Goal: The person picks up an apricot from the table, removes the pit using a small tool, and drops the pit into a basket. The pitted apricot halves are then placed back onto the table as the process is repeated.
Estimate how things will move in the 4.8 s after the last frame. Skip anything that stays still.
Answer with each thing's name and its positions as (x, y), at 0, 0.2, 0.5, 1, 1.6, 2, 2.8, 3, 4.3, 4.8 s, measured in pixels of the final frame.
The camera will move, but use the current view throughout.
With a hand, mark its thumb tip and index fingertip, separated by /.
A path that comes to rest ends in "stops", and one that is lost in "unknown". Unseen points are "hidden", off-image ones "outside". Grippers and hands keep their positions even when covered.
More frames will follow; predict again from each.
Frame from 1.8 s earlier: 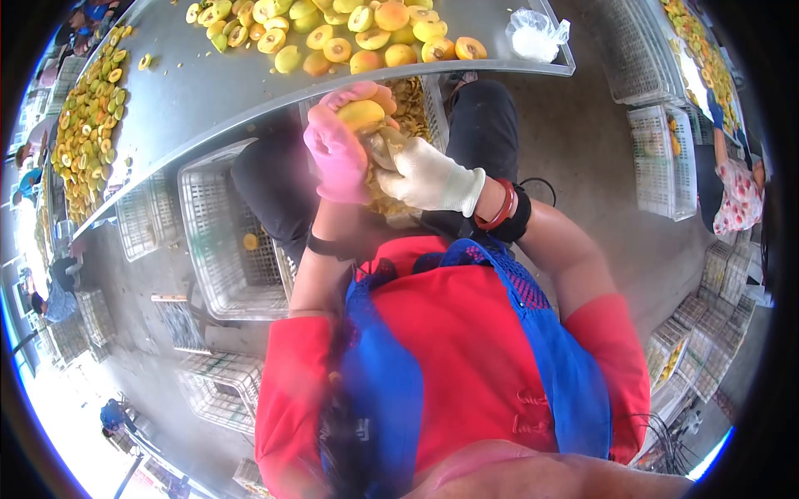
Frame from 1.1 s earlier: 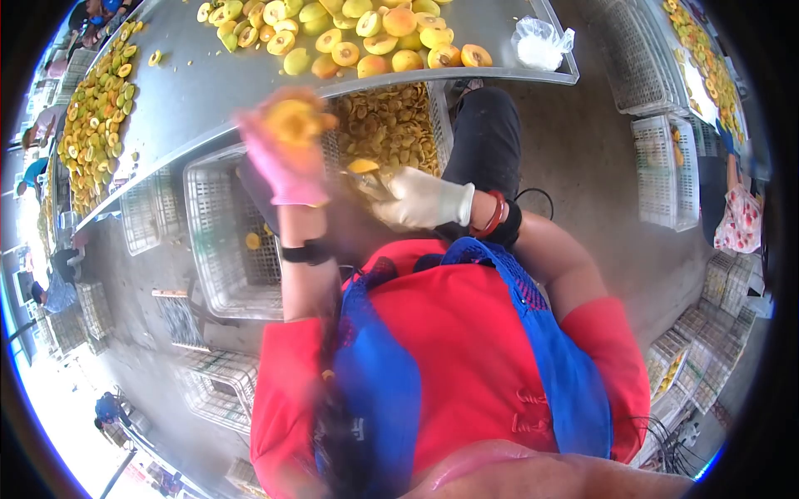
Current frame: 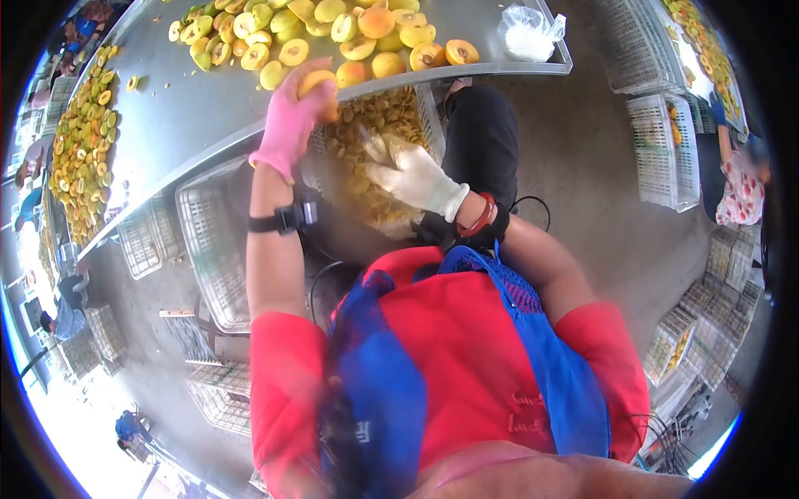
small metal pitting knife: (373, 143) (369, 135) (376, 140) (378, 160) (362, 188) (361, 182) (376, 140) (363, 136) (361, 175) (371, 172)
yellow-orange apricot half: (317, 86) (340, 116) (364, 132) (374, 142) (293, 157) hidden hidden hidden hidden hidden
orange apricot half: (301, 85) (301, 85) (301, 85) (301, 85) (301, 85) (301, 85) (307, 102) (325, 122) hidden hidden
left hand: (331, 79)/(327, 65) (320, 92)/(335, 83) (339, 108)/(349, 107) (346, 122)/(371, 113) (244, 148)/(287, 122) (227, 139)/(208, 136) (265, 97)/(302, 73) (273, 114)/(320, 86) (200, 166)/(180, 171) (292, 74)/(268, 59)
right hand: (369, 168)/(378, 161) (361, 160)/(370, 153) (370, 167)/(380, 154) (369, 183)/(362, 163) (368, 223)/(373, 219) (364, 210)/(367, 206) (371, 169)/(375, 159) (362, 166)/(367, 151) (363, 200)/(369, 193) (376, 197)/(382, 187)

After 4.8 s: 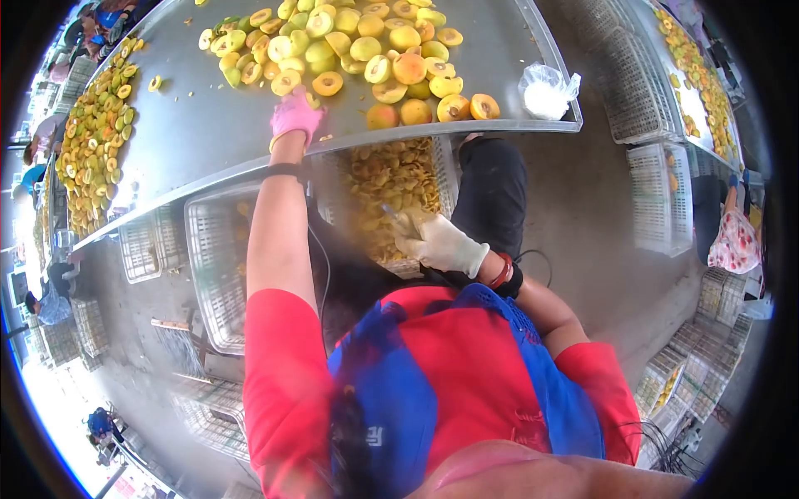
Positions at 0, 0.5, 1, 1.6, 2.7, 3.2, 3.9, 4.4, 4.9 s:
small metal pitting knife: (396, 217) (397, 188) (407, 188) (406, 202) (391, 220) (385, 249) (389, 221) (393, 209) (391, 166)
greenish-yellow apricot half: (308, 101) (347, 150) (387, 178) (392, 178) (386, 195) (387, 215) hidden hidden hidden
yellow apricot half: (327, 84) (327, 84) (327, 84) (327, 84) (327, 84) (327, 84) (327, 84) (344, 99) (358, 145)
left hand: (321, 107)/(299, 88) (310, 129)/(348, 113) (349, 155)/(396, 141) (344, 153)/(407, 151) (345, 175)/(399, 176) (374, 192)/(392, 198) (317, 96)/(298, 81) (349, 102)/(329, 83) (350, 126)/(355, 117)
right hand: (399, 242)/(404, 232) (396, 216)/(404, 199) (398, 211)/(404, 194) (397, 237)/(384, 221) (387, 241)/(380, 224) (384, 278)/(385, 273) (389, 242)/(391, 239) (391, 230)/(394, 227) (383, 196)/(390, 177)

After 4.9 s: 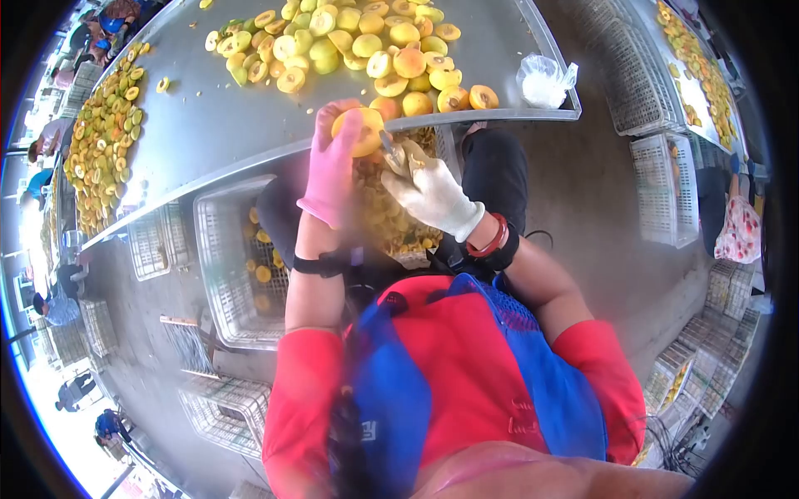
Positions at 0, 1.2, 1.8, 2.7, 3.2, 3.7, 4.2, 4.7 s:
small metal pitting knife: (392, 151) hidden (402, 201) (401, 177) (391, 175) (388, 199) (398, 224) (385, 223)
yellow apricot half: (291, 80) (291, 80) (290, 71) (324, 136) (366, 166) (376, 174) (404, 197) (346, 180)
left hand: (351, 113)/(357, 106) (222, 187)/(199, 195) (292, 75)/(272, 88) (305, 124)/(321, 107) (318, 151)/(365, 131) (320, 159)/(381, 147) (389, 180)/(412, 188) (299, 151)/(347, 148)
right hand: (385, 179)/(391, 162) (394, 223)/(397, 224) (395, 211)/(397, 209) (400, 196)/(397, 179) (390, 201)/(397, 181) (393, 232)/(379, 222) (400, 255)/(392, 249) (389, 243)/(375, 220)

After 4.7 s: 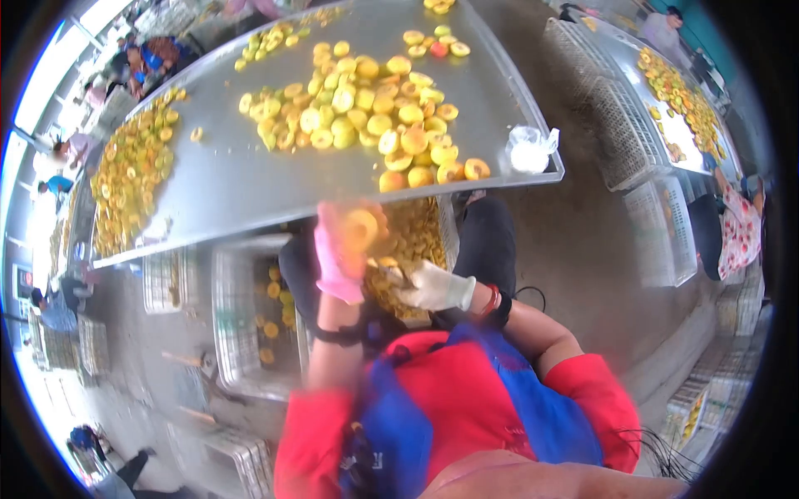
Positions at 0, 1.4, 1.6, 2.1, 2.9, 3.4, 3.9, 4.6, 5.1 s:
small metal pitting knife: (390, 271) (422, 250) (409, 242) (409, 224) (407, 252) (406, 272) (403, 276) (424, 256) (421, 248)
yellow apricot half: (321, 138) (346, 149) (370, 160) (381, 207) (400, 234) (408, 247) hidden hidden hidden
left hand: (324, 203)/(362, 206) (353, 151)/(345, 147) (381, 161)/(372, 154) (355, 178)/(390, 184) (363, 218)/(409, 214) (388, 233)/(415, 236) (257, 233)/(253, 238) (393, 146)/(387, 147) (386, 163)/(379, 152)
right hand: (392, 287)/(381, 268) (417, 258)/(419, 250) (405, 252)/(413, 247) (409, 244)/(415, 229) (402, 273)/(400, 263) (404, 295)/(410, 297) (405, 290)/(405, 275) (427, 273)/(425, 263) (420, 264)/(422, 253)

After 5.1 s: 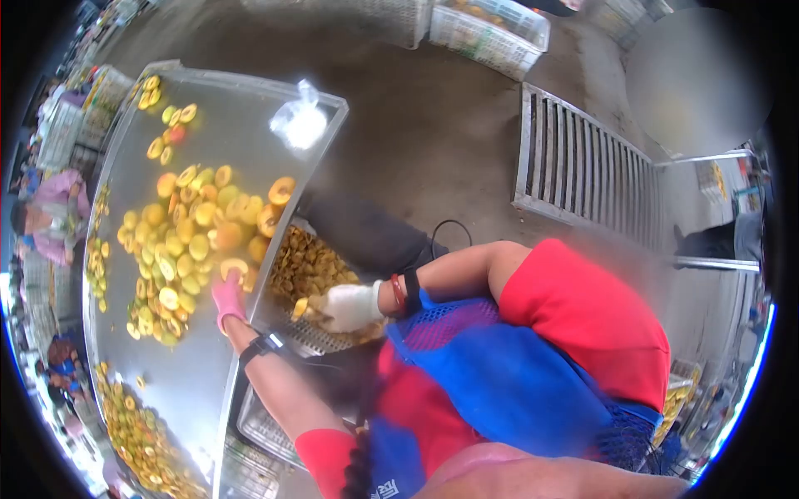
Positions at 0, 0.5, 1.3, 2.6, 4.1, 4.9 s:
small metal pitting knife: (310, 312) (284, 322) (284, 327) (278, 337) (327, 339) (304, 310)
yellow-orange apricot half: (233, 269) (233, 329) (253, 329) (249, 334) hidden hidden
yellow-orange apricot half: (227, 276) (227, 276) (227, 276) (227, 276) (227, 276) (222, 300)
left hand: (235, 270)/(226, 265) (210, 335)/(218, 311) (246, 336)/(237, 322) (245, 351)/(235, 324) (219, 278)/(213, 282) (211, 299)/(210, 288)
right hand: (322, 324)/(316, 313) (297, 339)/(292, 326) (298, 348)/(289, 338) (297, 357)/(300, 358) (337, 352)/(340, 344) (311, 327)/(306, 314)

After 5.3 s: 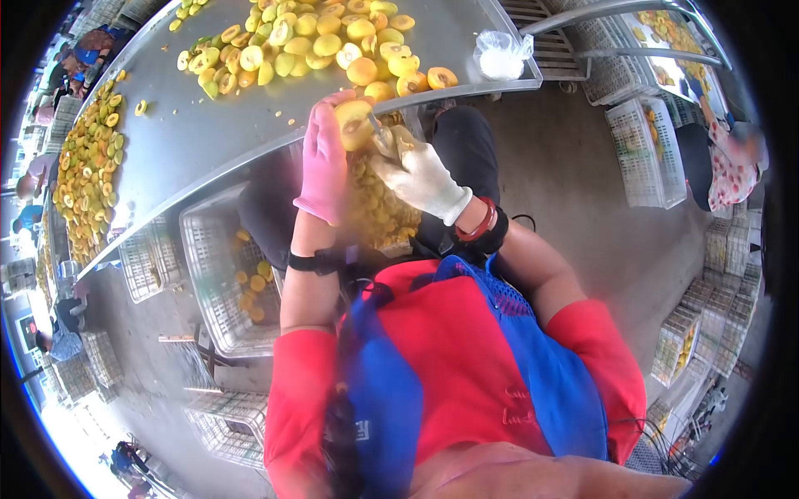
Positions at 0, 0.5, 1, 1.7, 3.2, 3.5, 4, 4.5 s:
small metal pitting knife: (381, 135) (381, 144) (386, 146) (420, 118) (374, 168) (374, 173) (377, 190) (369, 201)
yellow-orange apricot half: (353, 125) (359, 123) (365, 123) (327, 134) (362, 141) (366, 144) (375, 161) hidden
left hand: (318, 106)/(349, 96) (328, 116)/(356, 105) (340, 133)/(354, 98) (276, 130)/(314, 107) (316, 133)/(367, 120) (333, 136)/(367, 135) (363, 147)/(377, 150) (189, 216)/(189, 226)
right hand: (375, 160)/(384, 149) (377, 170)/(382, 154) (379, 168)/(380, 146) (404, 120)/(412, 120) (370, 186)/(363, 174) (369, 189)/(366, 190) (379, 216)/(370, 219) (378, 223)/(372, 214)

